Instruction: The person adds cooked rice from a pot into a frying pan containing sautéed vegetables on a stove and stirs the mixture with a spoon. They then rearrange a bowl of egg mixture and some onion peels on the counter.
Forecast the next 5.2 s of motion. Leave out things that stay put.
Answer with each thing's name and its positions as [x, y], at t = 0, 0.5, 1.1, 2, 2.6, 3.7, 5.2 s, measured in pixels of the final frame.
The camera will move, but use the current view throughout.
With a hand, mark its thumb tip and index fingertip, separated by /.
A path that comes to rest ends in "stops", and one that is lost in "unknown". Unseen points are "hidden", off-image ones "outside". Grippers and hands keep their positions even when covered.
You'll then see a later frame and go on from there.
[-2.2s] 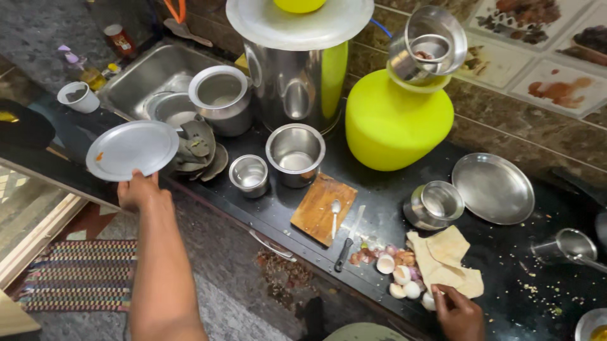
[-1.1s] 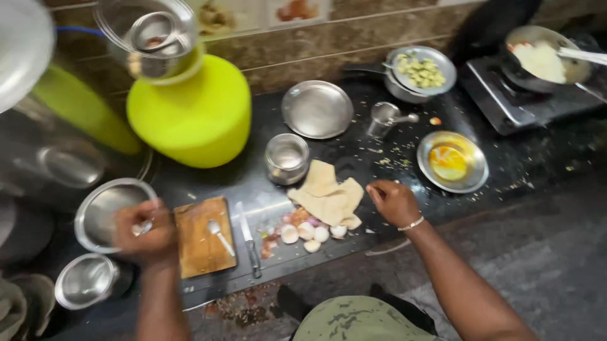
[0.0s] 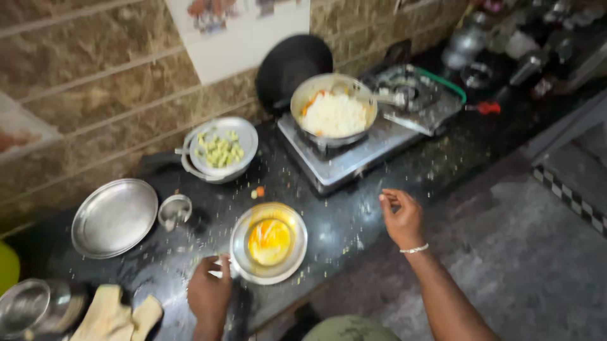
long steel serving spoon: [370, 95] [361, 94] [360, 86] [349, 96] [344, 97] [345, 101] [342, 78]
left hand: [225, 253]/[216, 255] [296, 109]/[286, 124] [296, 108]/[290, 127] [291, 98]/[288, 122] stops
right hand: [381, 192]/[385, 187] [389, 94]/[396, 87] [395, 70]/[391, 70] [385, 76]/[378, 76] [383, 80]/[375, 79] [378, 80]/[371, 82] [369, 57]/[364, 60]

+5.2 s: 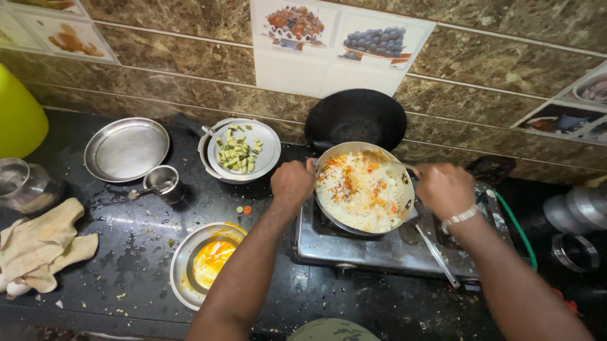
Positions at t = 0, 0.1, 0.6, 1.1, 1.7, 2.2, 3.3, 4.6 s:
long steel serving spoon: [396, 163] [381, 159] [401, 213] [399, 177] [375, 211] [372, 198] [389, 161] [405, 194]
right hand: [420, 173]/[415, 172] [406, 167]/[395, 161] [443, 231]/[424, 215] [428, 197]/[417, 191] [401, 219]/[385, 208] [406, 213]/[391, 200] [413, 177]/[410, 173] [430, 211]/[421, 200]

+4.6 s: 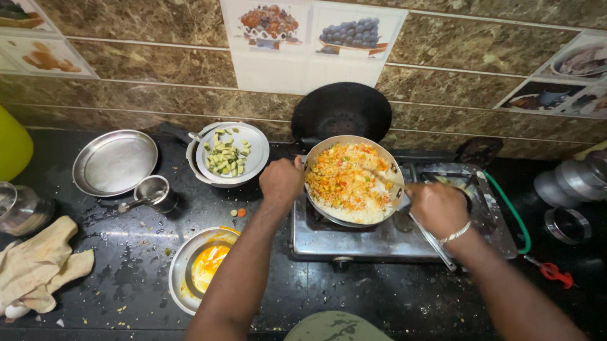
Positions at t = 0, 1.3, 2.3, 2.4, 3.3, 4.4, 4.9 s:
long steel serving spoon: [391, 182] [379, 157] [386, 170] [396, 166] [387, 159] [399, 192] [376, 173]
right hand: [416, 196]/[407, 186] [406, 169]/[396, 161] [413, 183]/[407, 177] [421, 175]/[415, 171] [420, 175]/[406, 162] [421, 202]/[422, 198] [394, 182]/[393, 179]

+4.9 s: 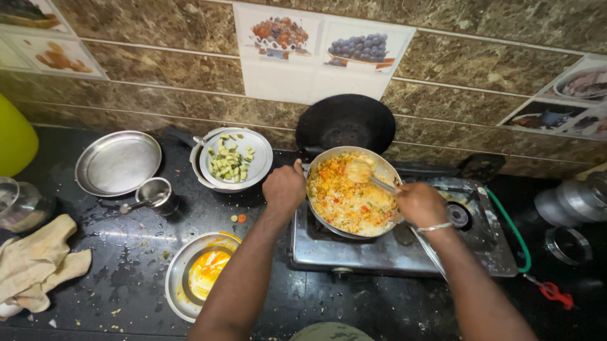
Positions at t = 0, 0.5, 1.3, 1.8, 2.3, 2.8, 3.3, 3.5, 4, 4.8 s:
long steel serving spoon: [379, 184] [389, 171] [367, 185] [380, 207] [409, 206] [399, 190] [367, 189] [392, 181] [368, 198] [370, 169]
right hand: [398, 194]/[396, 190] [407, 182]/[398, 172] [383, 190]/[371, 184] [405, 214]/[397, 205] [434, 215]/[426, 209] [425, 199]/[417, 191] [391, 193]/[384, 188] [420, 192]/[411, 183] [411, 217]/[387, 194] [398, 179]/[383, 168]

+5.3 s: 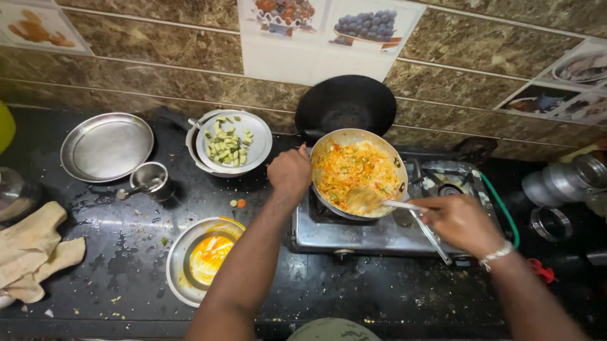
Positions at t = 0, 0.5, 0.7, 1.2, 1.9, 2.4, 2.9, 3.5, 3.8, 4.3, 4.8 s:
long steel serving spoon: [391, 204] [404, 168] [407, 165] [407, 206] [386, 176] [382, 185] [386, 169] [410, 179] [392, 183] [385, 169] [387, 194]
right hand: [422, 217]/[409, 202] [430, 177]/[424, 171] [434, 188]/[417, 170] [447, 215]/[419, 201] [410, 188]/[393, 174] [407, 193]/[400, 184] [407, 176]/[400, 168] [432, 193]/[413, 176] [416, 196]/[403, 184] [418, 180]/[406, 169] [407, 196]/[397, 191]

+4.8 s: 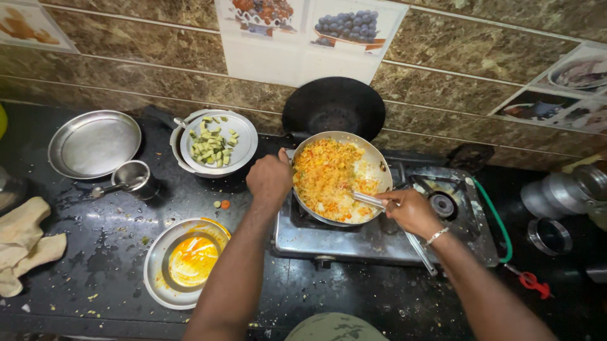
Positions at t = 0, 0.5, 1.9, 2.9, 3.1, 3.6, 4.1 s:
long steel serving spoon: [367, 199] [369, 197] [367, 190] [362, 208] [366, 185] [384, 190] [372, 190]
right hand: [386, 201]/[377, 196] [408, 214]/[387, 196] [404, 200]/[383, 188] [397, 215]/[378, 203] [399, 200]/[378, 182] [411, 205]/[388, 188] [405, 205]/[381, 188]

